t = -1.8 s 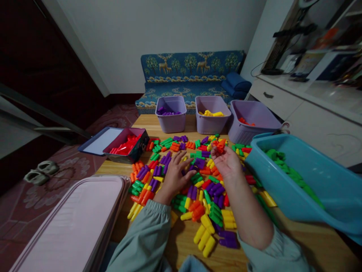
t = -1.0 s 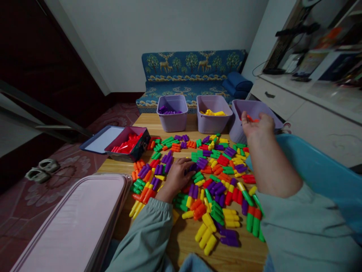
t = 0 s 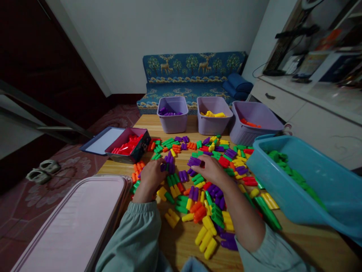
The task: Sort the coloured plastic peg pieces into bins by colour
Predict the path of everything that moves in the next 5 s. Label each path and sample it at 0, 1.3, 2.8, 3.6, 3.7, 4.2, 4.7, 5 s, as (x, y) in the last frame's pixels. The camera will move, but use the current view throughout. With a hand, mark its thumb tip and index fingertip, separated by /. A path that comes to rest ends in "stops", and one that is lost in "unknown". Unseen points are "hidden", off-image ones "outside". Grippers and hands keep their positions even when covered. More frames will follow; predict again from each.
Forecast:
bunch of purple peg pieces: (167, 162) (182, 163) (181, 164) (168, 160) (168, 159) (169, 162) (174, 166) (180, 168)
left hand: (165, 171)/(165, 162) (173, 150)/(186, 151) (190, 162)/(189, 155) (178, 161)/(177, 156) (178, 158)/(176, 155) (175, 153)/(176, 153) (172, 152)/(178, 155) (182, 156)/(186, 154)
right hand: (193, 168)/(195, 166) (187, 162)/(186, 156) (191, 167)/(187, 160) (206, 164)/(204, 155) (203, 164)/(199, 155) (191, 173)/(183, 167) (193, 166)/(191, 162) (191, 158)/(189, 153)

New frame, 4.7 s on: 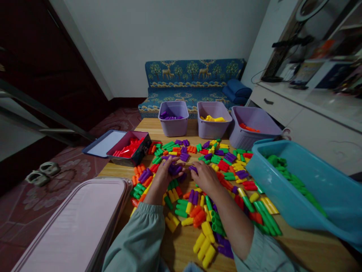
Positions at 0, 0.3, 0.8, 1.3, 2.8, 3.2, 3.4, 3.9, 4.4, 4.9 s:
bunch of purple peg pieces: (175, 169) (180, 172) (180, 167) (181, 164) hidden hidden hidden hidden hidden hidden
purple peg piece: hidden hidden hidden hidden (179, 171) (179, 171) (179, 171) (179, 171) (186, 171) (187, 167)
left hand: (173, 156)/(179, 158) (182, 160)/(186, 158) (190, 168)/(189, 164) (190, 165)/(187, 158) unknown
right hand: (193, 169)/(191, 165) (191, 162)/(190, 157) (189, 167)/(187, 162) (190, 164)/(188, 160) (196, 165)/(194, 163) (195, 166)/(194, 163) (196, 165)/(193, 163) (194, 166)/(191, 165) (190, 176)/(184, 164) (191, 172)/(184, 162)

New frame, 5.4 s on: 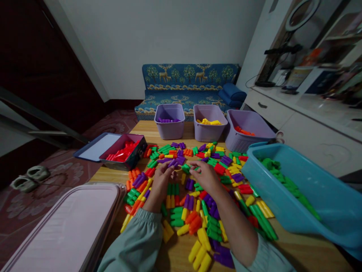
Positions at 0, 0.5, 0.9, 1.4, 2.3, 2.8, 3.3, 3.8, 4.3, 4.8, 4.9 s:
purple peg piece: (172, 163) (174, 166) (177, 167) (173, 164) (171, 165) (168, 168) (164, 169) (165, 168) (178, 168) (173, 166) (172, 166)
purple peg piece: (189, 184) (188, 179) (180, 166) hidden hidden hidden hidden hidden hidden hidden hidden
purple peg piece: hidden hidden hidden hidden (196, 170) (192, 165) (197, 162) (186, 167) (181, 165) hidden hidden
green peg piece: hidden hidden hidden hidden (188, 172) (182, 168) (175, 167) hidden hidden hidden hidden
left hand: (177, 166)/(176, 163) (176, 165)/(175, 161) (183, 168)/(182, 162) (180, 166)/(179, 164) (178, 166)/(175, 160) (179, 166)/(178, 160) (173, 166)/(173, 161) (174, 162)/(175, 158) (185, 170)/(182, 161) (172, 165)/(173, 159) (170, 163)/(171, 158)
right hand: (191, 172)/(188, 165) (187, 182)/(185, 173) (184, 174)/(178, 162) (200, 170)/(201, 157) (194, 170)/(192, 169) (191, 165)/(189, 163) (195, 162)/(193, 160) (188, 167)/(187, 163) (185, 171)/(182, 162) (186, 170)/(184, 162) (188, 169)/(186, 162)

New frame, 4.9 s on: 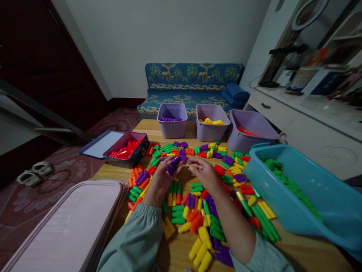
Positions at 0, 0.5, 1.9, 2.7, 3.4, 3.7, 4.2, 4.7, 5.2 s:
bunch of green peg pieces: hidden hidden hidden (176, 163) (183, 172) (184, 172) (197, 165) (192, 165) (193, 166)
left hand: (173, 161)/(173, 156) (168, 159)/(169, 156) (175, 120)/(176, 118) (181, 171)/(181, 162) (192, 179)/(187, 175) (190, 179)/(187, 170) (189, 173)/(187, 159) (169, 149)/(168, 141) (177, 157)/(177, 146)
right hand: (190, 168)/(188, 161) (192, 167)/(191, 163) (191, 169)/(190, 165) (187, 168)/(186, 162) (187, 167)/(187, 170) (192, 164)/(192, 167) (198, 161)/(198, 162) (196, 163)/(196, 165) (196, 163)/(196, 165)

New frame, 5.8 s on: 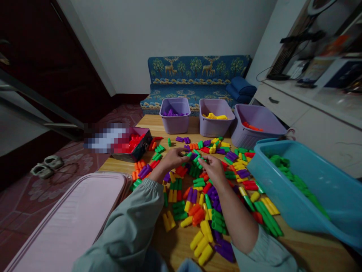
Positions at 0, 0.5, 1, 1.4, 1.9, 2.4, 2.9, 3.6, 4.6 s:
bunch of green peg pieces: (195, 158) (193, 176) (193, 176) (193, 176) (192, 171) (182, 161) (184, 162) (189, 161) (204, 158)
left hand: (189, 159)/(189, 151) (165, 154)/(162, 144) (184, 159)/(183, 156) (185, 168)/(187, 163) (191, 179)/(191, 162) (177, 163)/(179, 156) (178, 156)/(180, 153) (191, 169)/(187, 154) (188, 166)/(184, 155)
right hand: (198, 158)/(199, 159) (199, 158)/(199, 159) (199, 158)/(200, 160) (200, 157)/(201, 161) (197, 161)/(199, 160) (200, 163)/(198, 163) (195, 163)/(192, 159) (189, 161)/(193, 156) (202, 156)/(203, 153)

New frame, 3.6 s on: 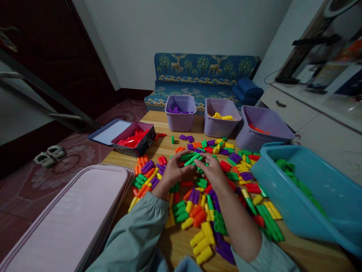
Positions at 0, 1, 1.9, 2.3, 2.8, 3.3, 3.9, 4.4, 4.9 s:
bunch of green peg pieces: (193, 159) (209, 158) (223, 150) (284, 152) (295, 170) (306, 189) stops
green peg piece: (186, 157) (185, 157) (182, 154) (182, 154) (182, 154) (173, 154) (172, 155) (169, 159) (169, 159)
green peg piece: hidden hidden (202, 170) (202, 170) (202, 170) (201, 168) (199, 169) (201, 179) (199, 171)
green peg piece: hidden hidden (173, 186) (173, 186) (173, 186) (173, 186) (173, 186) (174, 185) (178, 179)
left hand: (195, 167)/(191, 152) (192, 164)/(188, 153) (187, 159)/(182, 147) (186, 159)/(182, 147) (185, 158)/(182, 148) (175, 158)/(176, 147) (173, 155)/(173, 154) (166, 186)/(176, 178) (175, 182)/(180, 177)
right hand: (193, 160)/(197, 155) (206, 155)/(207, 152) (227, 148)/(229, 146) (293, 153)/(305, 151) (291, 154)/(282, 146) (200, 171)/(199, 161) (199, 172)/(200, 164) (203, 184)/(200, 176) (196, 175)/(198, 167)

